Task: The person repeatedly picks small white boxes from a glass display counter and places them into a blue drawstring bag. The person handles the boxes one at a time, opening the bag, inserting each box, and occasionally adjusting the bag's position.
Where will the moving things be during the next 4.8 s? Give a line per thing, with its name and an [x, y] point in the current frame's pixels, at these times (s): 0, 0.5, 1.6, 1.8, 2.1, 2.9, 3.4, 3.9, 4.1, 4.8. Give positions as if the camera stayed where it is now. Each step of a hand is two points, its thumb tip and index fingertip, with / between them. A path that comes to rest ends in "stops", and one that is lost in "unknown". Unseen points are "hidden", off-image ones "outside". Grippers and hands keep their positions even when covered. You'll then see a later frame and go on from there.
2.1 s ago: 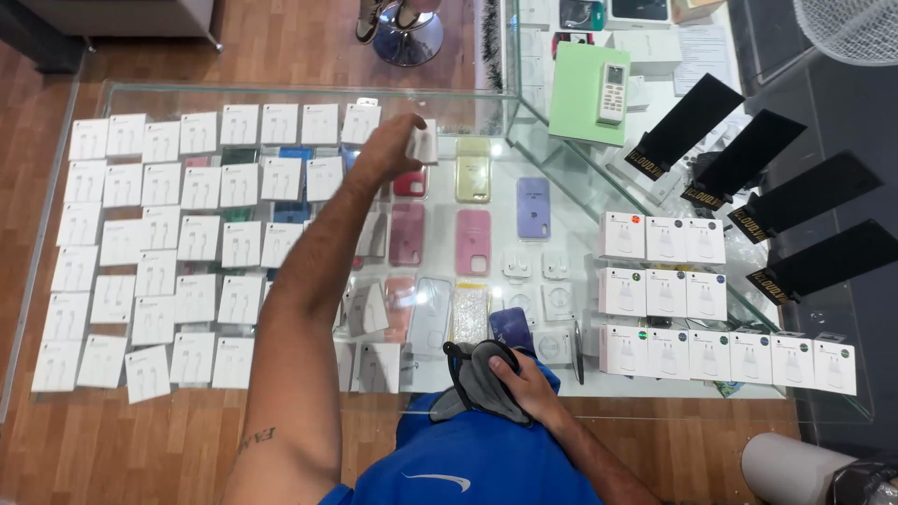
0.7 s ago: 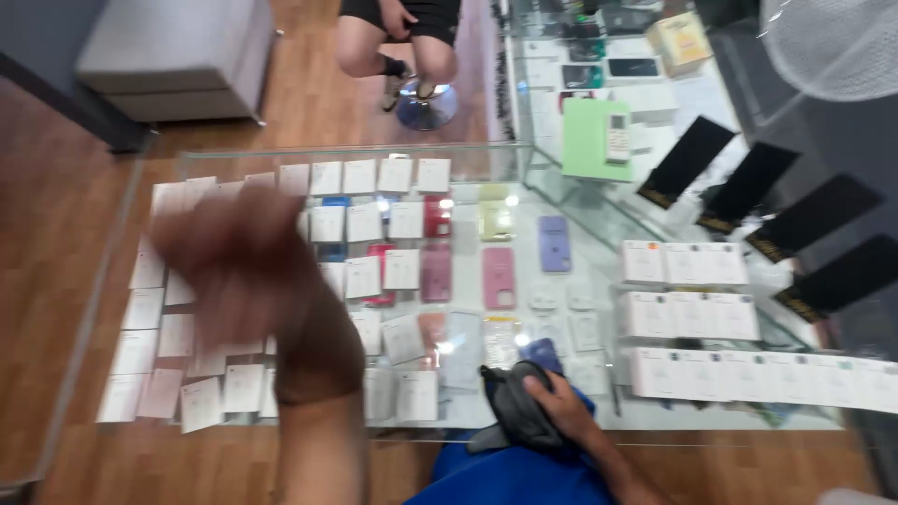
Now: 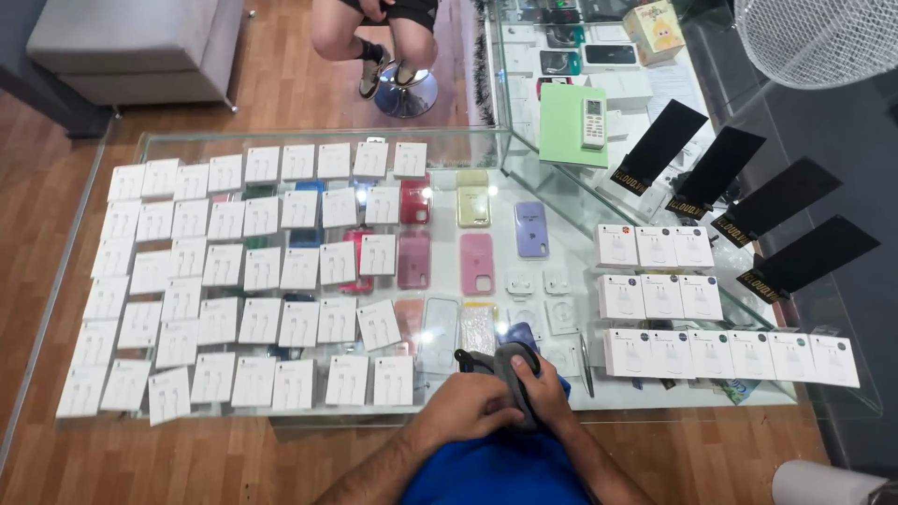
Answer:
blue and gray cloth: [514, 382] [533, 381] [561, 373] [549, 372] [538, 372] [536, 362] [553, 331] [554, 333] [562, 334] [543, 344]
white charger box: [617, 245] [617, 245] [608, 237] [574, 241] [554, 248] [469, 328] [516, 332] [520, 374] [525, 357] [504, 379]
left hand: [521, 412]/[498, 411] [527, 395]/[514, 384] [537, 368]/[534, 357] [514, 370]/[514, 363] [499, 331]/[499, 323] [426, 318]/[449, 289] [494, 313]/[523, 286] [511, 337]/[534, 310] [518, 334]/[538, 298] [476, 345]/[514, 334]
right hand: [515, 362]/[507, 367] [530, 349]/[520, 353] [590, 257]/[603, 247] [564, 260]/[572, 255] [544, 263]/[562, 245] [554, 385]/[575, 392] [544, 408]/[563, 385] [535, 365]/[543, 347] [545, 352]/[550, 342] [543, 358]/[542, 357]

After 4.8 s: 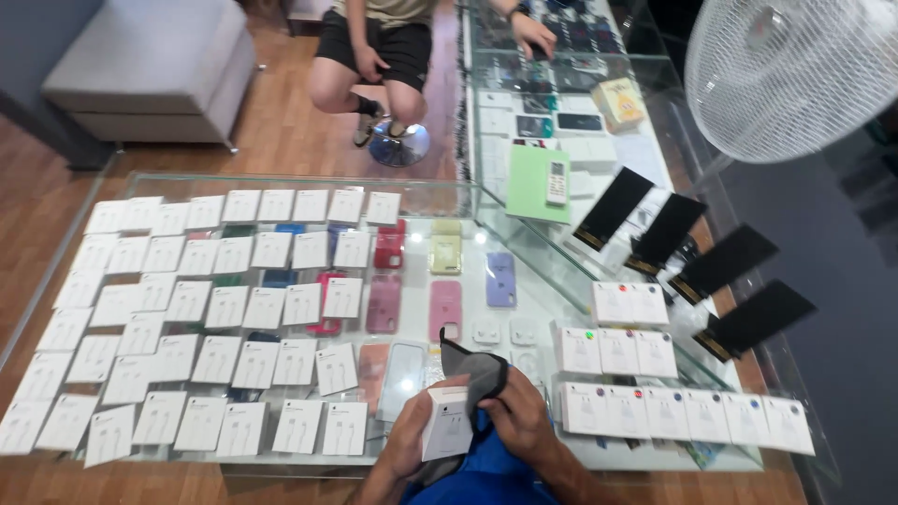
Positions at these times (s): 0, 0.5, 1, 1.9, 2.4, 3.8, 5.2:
blue and gray cloth: [480, 386] [503, 403] [477, 416] [494, 403] [495, 403] [491, 411] [496, 418]
white charger box: [448, 422] [447, 393] [305, 356] [441, 405] [446, 406] [442, 404] [446, 397]
left hand: [420, 386]/[462, 377] [444, 392]/[467, 366] [295, 363]/[300, 302] [438, 387]/[458, 375] [440, 382]/[460, 371] [438, 384]/[460, 373] [443, 384]/[455, 366]
right hand: [482, 401]/[483, 400] [471, 425]/[468, 414] [588, 359]/[578, 343] [473, 396]/[487, 417] [473, 394]/[483, 414] [474, 391]/[482, 412] [475, 383]/[479, 408]

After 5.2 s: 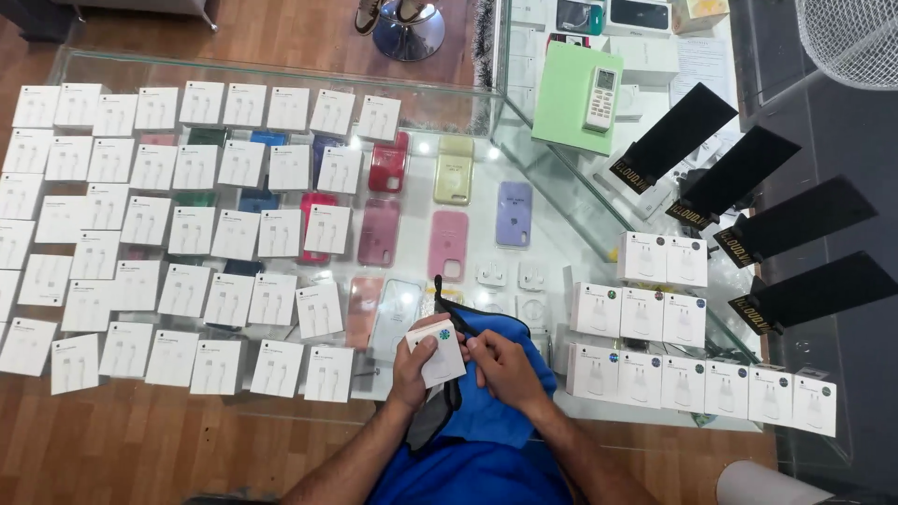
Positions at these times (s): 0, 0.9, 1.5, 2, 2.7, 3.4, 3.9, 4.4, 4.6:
blue and gray cloth: [491, 382] [486, 371] [479, 374] [463, 379] [509, 398] [463, 426] [462, 384] [467, 401] [471, 391]
white charger box: [436, 352] [438, 347] [436, 347] [388, 343] [440, 353] [447, 380] [454, 405] [459, 433] [451, 431]
left hand: [434, 340]/[449, 317] [439, 338]/[441, 311] [437, 337]/[442, 310] [337, 320]/[395, 293] [384, 317]/[436, 285] [434, 387]/[482, 343] [411, 405]/[479, 344] [435, 398]/[493, 329] [424, 379]/[494, 333]
right hand: [470, 340]/[472, 365] [476, 341]/[470, 355] [468, 342]/[466, 351] [474, 362]/[474, 331] [559, 371]/[578, 322] [467, 424]/[462, 412] [503, 381]/[502, 366] [506, 403]/[473, 394] [505, 379]/[481, 367]

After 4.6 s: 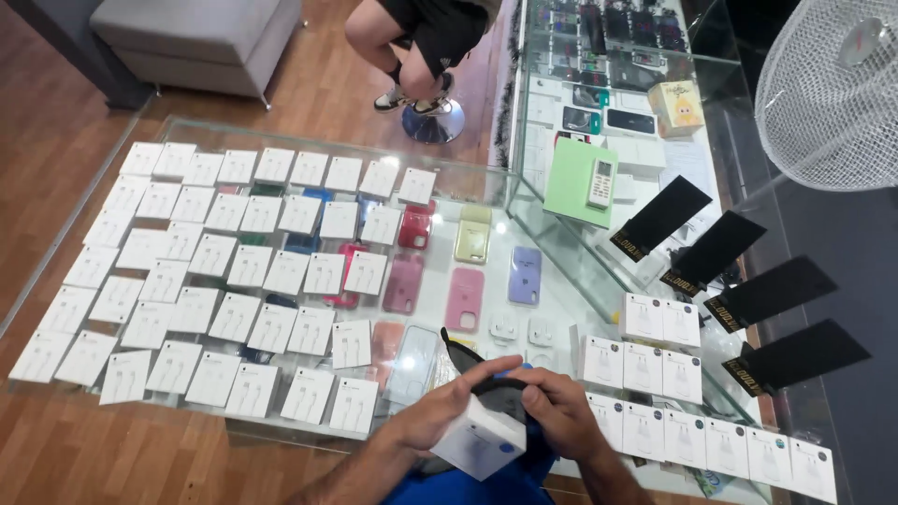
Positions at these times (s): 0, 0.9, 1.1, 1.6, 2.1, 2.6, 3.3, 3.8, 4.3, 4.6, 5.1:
blue and gray cloth: [502, 393] [520, 418] [520, 418] [547, 382] [508, 386] [524, 382] [507, 390] [503, 400] [488, 370] [483, 372] [478, 368]
white charger box: [480, 436] [476, 425] [465, 407] [474, 393] [483, 412] [460, 367] [467, 409] [456, 345] [458, 344] [450, 334] [451, 324]
left hand: [463, 382]/[517, 359] [457, 368]/[490, 410] [447, 363]/[488, 378] [450, 347]/[496, 340] [459, 361]/[515, 338] [409, 323]/[478, 319] [448, 367]/[496, 332] [410, 337]/[475, 313] [427, 359]/[478, 317] [387, 362]/[464, 307] [411, 323]/[459, 302]

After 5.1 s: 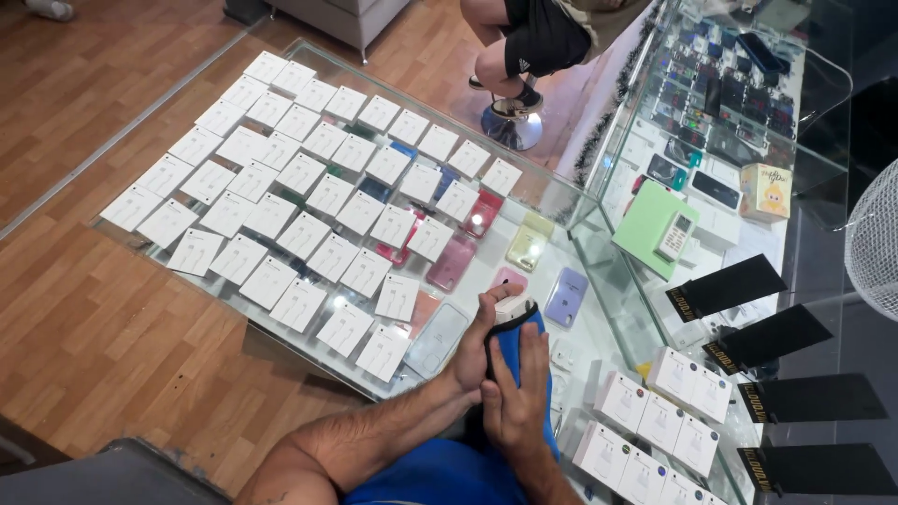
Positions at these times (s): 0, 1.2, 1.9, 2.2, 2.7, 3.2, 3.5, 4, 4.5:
blue and gray cloth: [522, 358] [542, 370] [543, 385] [533, 380] [529, 376] [495, 391] [495, 389] [496, 395] [498, 411]
white charger box: [511, 309] [541, 362] [527, 361] [534, 353] [529, 353] [492, 263] [504, 229] [497, 220] [496, 219]
left hand: [477, 293]/[522, 292] [537, 366]/[558, 338] [533, 349]/[534, 323] [516, 343]/[510, 335] [533, 383]/[516, 325] [504, 278]/[487, 245] [511, 247]/[496, 217] [515, 236]/[487, 202] [610, 382]/[627, 356]
right hand: [490, 379]/[495, 338] [586, 376]/[560, 340] [576, 371]/[561, 337] [561, 370]/[557, 334] [561, 388]/[542, 358] [528, 390]/[505, 400] [533, 390]/[507, 401] [528, 392]/[507, 399] [530, 392]/[521, 414]

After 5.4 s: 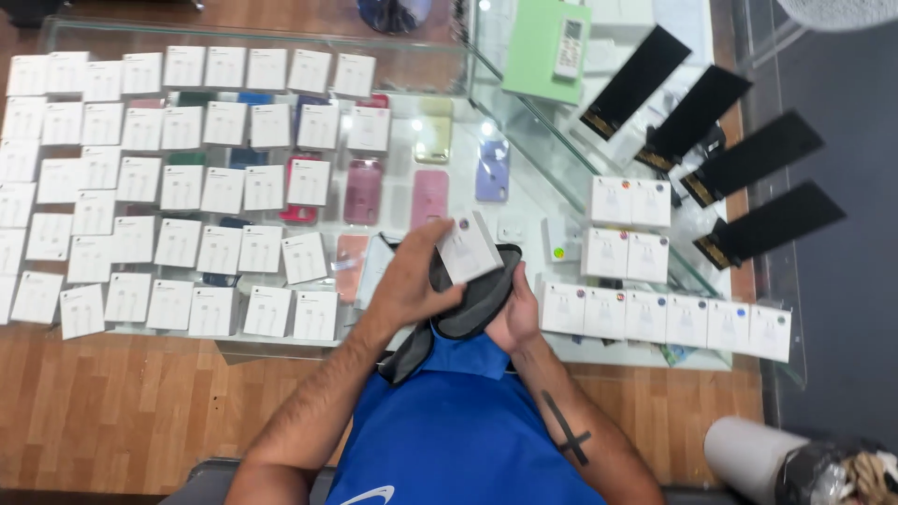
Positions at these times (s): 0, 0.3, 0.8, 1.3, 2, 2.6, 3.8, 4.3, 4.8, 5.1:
blue and gray cloth: [470, 309] [444, 317] [426, 322] [450, 310] [449, 314] [444, 323] [454, 304] [472, 299] [452, 295] [460, 300]
white charger box: [469, 248] [457, 273] [451, 297] [448, 298] [440, 258] [442, 280] [453, 248] [419, 247] [432, 304] [433, 285]
left hand: [460, 284]/[451, 218] [450, 306]/[448, 248] [439, 331]/[451, 272] [444, 332]/[432, 260] [448, 295]/[408, 224] [445, 316]/[415, 221] [464, 293]/[448, 254] [438, 282]/[411, 221] [448, 332]/[448, 256] [432, 319]/[448, 243]
right hand: [512, 260]/[476, 247] [517, 260]/[469, 245] [491, 269]/[458, 254] [507, 270]/[484, 254] [495, 285]/[481, 252] [474, 274]/[466, 254] [502, 265]/[461, 243] [511, 302]/[486, 279] [440, 332]/[439, 276] [450, 330]/[457, 261]

